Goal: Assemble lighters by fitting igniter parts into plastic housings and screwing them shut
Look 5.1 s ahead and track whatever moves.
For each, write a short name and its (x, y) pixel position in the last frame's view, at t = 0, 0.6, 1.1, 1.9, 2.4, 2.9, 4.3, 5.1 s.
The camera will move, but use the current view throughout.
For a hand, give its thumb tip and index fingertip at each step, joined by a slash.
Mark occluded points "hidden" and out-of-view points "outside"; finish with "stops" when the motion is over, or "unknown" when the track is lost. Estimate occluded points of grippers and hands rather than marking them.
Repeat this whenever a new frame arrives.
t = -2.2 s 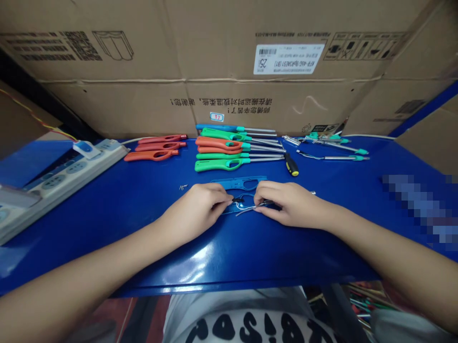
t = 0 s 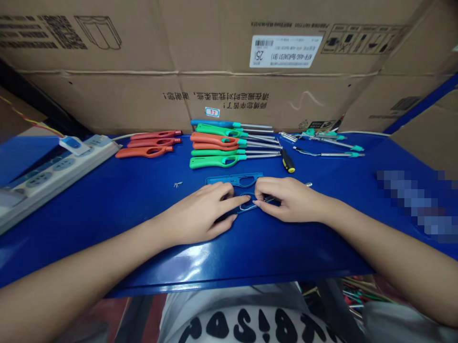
metal nozzle tube with teal collar and wires: (272, 198) (273, 200) (271, 200) hidden hidden hidden (296, 201) (296, 201)
left hand: (236, 216)/(252, 201) (236, 215)/(247, 207) (237, 217)/(242, 216) (236, 216)/(248, 210) (236, 215)/(246, 211) (237, 216)/(238, 215) (216, 215)/(243, 202) (222, 212)/(244, 203)
right hand: (258, 202)/(261, 205) (264, 208)/(266, 210) (264, 208)/(263, 209) (264, 216)/(257, 212) (263, 214)/(257, 212) (266, 213)/(259, 214) (301, 145)/(300, 140) (310, 131)/(308, 132)

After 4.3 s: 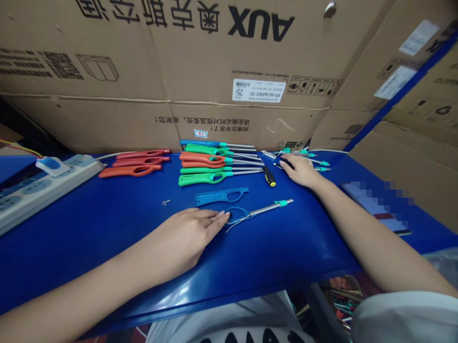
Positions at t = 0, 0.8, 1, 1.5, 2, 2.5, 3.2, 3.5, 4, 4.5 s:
blue lighter housing base: (229, 215) (228, 217) (228, 216) (229, 217) (225, 220) (224, 220) (220, 224) stops
teal plastic trigger: hidden hidden (287, 142) (266, 194) (268, 205) (260, 207) (233, 220) stops
left hand: (205, 231)/(231, 217) (211, 228)/(232, 217) (212, 228)/(231, 218) (219, 227)/(232, 215) (220, 226)/(232, 212) (220, 228)/(228, 216) (221, 233)/(226, 223) stops
right hand: (280, 162)/(279, 158) (286, 150)/(285, 151) (288, 141)/(285, 142) (264, 184)/(260, 185) (279, 201)/(269, 204) (264, 212)/(264, 207) (243, 221)/(242, 223) (243, 220)/(242, 225) (242, 222)/(243, 225) (242, 224)/(243, 228)

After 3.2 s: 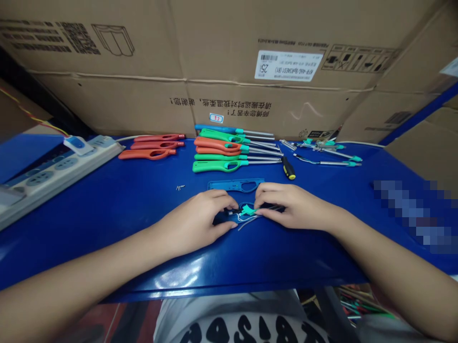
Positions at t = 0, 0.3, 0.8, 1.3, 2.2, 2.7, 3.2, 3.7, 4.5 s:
blue lighter housing base: (233, 213) (233, 214) (233, 214) (232, 214) (232, 214) (231, 212) (239, 212) (247, 215) (248, 215)
metal nozzle tube with teal collar and wires: hidden hidden hidden hidden (284, 208) (282, 209) (282, 213) (294, 209) (300, 216)
teal plastic trigger: (248, 211) (247, 211) (247, 212) (244, 213) (244, 213) (243, 218) (247, 217) (248, 217) (255, 219)
left hand: (234, 222)/(240, 213) (234, 222)/(240, 212) (234, 223)/(240, 212) (234, 223)/(240, 212) (234, 225)/(238, 213) (244, 214)/(243, 214) (244, 212)/(247, 210) (225, 236)/(251, 213) (211, 229)/(256, 217)
right hand: (259, 212)/(257, 214) (258, 212)/(257, 216) (257, 213)/(257, 217) (257, 216)/(257, 219) (259, 219)/(257, 222) (249, 221)/(247, 215) (265, 195)/(259, 186) (335, 150)/(336, 142) (316, 148)/(311, 142)

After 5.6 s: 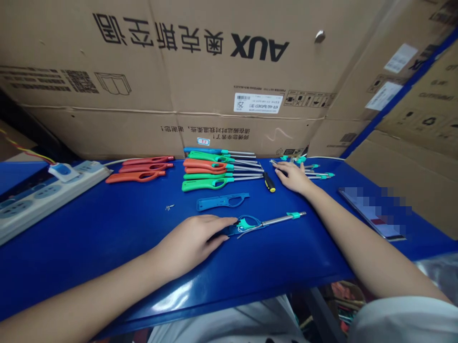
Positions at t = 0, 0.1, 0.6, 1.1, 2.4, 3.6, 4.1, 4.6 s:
blue lighter housing base: (233, 228) (233, 228) (236, 226) (230, 219) stops
metal nozzle tube with teal collar and wires: (282, 219) (282, 218) (279, 215) (279, 215) (275, 210) stops
teal plastic trigger: (244, 225) (244, 224) (246, 223) (238, 216) stops
clear lighter gas tank: hidden (274, 164) (254, 165) (227, 201) (224, 220) stops
left hand: (227, 237)/(238, 221) (227, 237)/(239, 222) (231, 237)/(244, 219) (231, 210)/(238, 202) (232, 220)/(233, 225) (227, 217)/(230, 218) stops
right hand: (276, 170)/(270, 168) (277, 170)/(271, 169) (262, 168)/(258, 166) (242, 219)/(230, 215) (247, 229)/(242, 232) (236, 215)/(238, 216) stops

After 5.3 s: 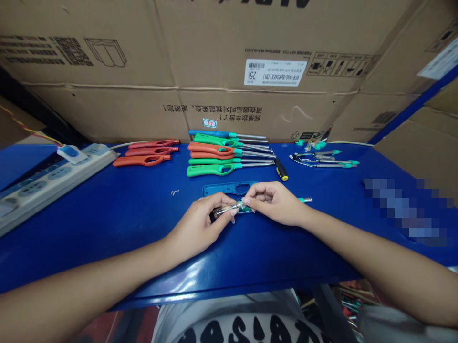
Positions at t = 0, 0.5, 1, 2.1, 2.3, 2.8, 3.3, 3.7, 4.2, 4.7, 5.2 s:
blue lighter housing base: (236, 211) (236, 211) (236, 211) (236, 211) (236, 211) (236, 211) (228, 211) stops
left hand: (237, 210)/(240, 211) (238, 212)/(240, 213) (237, 209)/(240, 203) (228, 209)/(229, 205) (228, 213)/(229, 210) (226, 212)/(232, 211) (223, 219)/(229, 213) stops
right hand: (239, 208)/(247, 207) (236, 208)/(246, 208) (241, 200)/(251, 200) (247, 189)/(249, 194) (247, 190)/(249, 194) (244, 196)/(242, 198) (243, 205)/(237, 205) (250, 221)/(235, 216) (251, 220)/(236, 218) (248, 225)/(235, 221) (246, 224)/(233, 219)

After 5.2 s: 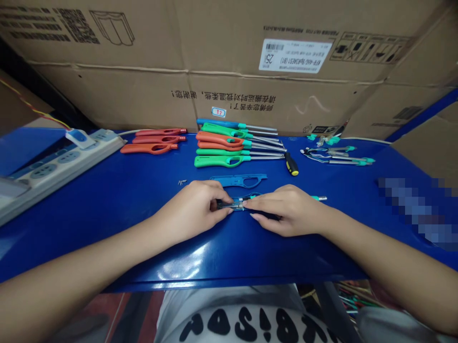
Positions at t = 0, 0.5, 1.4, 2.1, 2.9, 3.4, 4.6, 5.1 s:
blue lighter housing base: (238, 205) (239, 203) (244, 201) (245, 200) (244, 203) (243, 204) (245, 190) (244, 195)
blue lighter housing cover: (238, 181) (238, 181) (238, 181) (243, 179) (244, 197) (243, 199) (246, 186) (245, 190)
metal nozzle tube with teal collar and wires: (301, 200) (284, 202) hidden (281, 203) hidden hidden hidden hidden
left hand: (231, 208)/(235, 207) (229, 205)/(234, 207) (239, 214)/(256, 208) (239, 209)/(254, 207) (234, 207)/(239, 193) (233, 209)/(236, 198) (234, 196)/(234, 188) (239, 199)/(236, 197)
right hand: (255, 217)/(242, 211) (268, 206)/(268, 205) (274, 203)/(268, 206) (266, 185)/(262, 183) (262, 207)/(254, 192) (263, 208)/(255, 194) (264, 195)/(264, 189) (263, 194)/(264, 192)

